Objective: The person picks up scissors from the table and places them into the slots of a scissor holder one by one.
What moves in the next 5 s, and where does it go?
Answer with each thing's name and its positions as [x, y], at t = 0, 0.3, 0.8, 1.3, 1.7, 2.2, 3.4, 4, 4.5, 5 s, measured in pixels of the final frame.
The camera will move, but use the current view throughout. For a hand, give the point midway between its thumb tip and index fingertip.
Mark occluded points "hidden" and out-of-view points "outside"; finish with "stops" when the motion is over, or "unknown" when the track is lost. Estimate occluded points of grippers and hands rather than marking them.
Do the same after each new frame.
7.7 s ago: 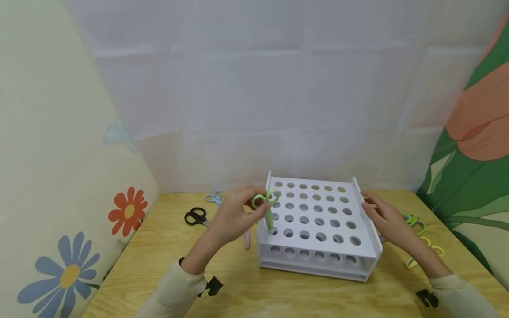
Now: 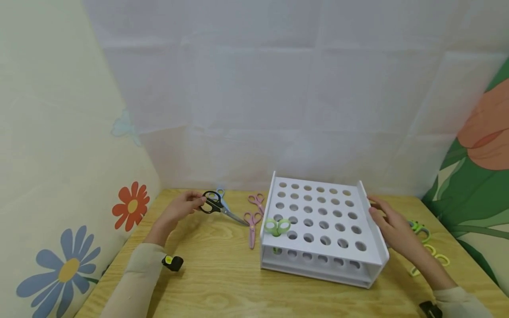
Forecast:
black-handled scissors: [222, 208] [224, 206] [225, 203] [232, 202] [234, 202] [234, 202] [242, 200] [241, 194] [241, 191] [253, 196]
left hand: [196, 198] [199, 194] [205, 188] [213, 187] [217, 188] [221, 188] [230, 186] [222, 180] [216, 177] [228, 184]

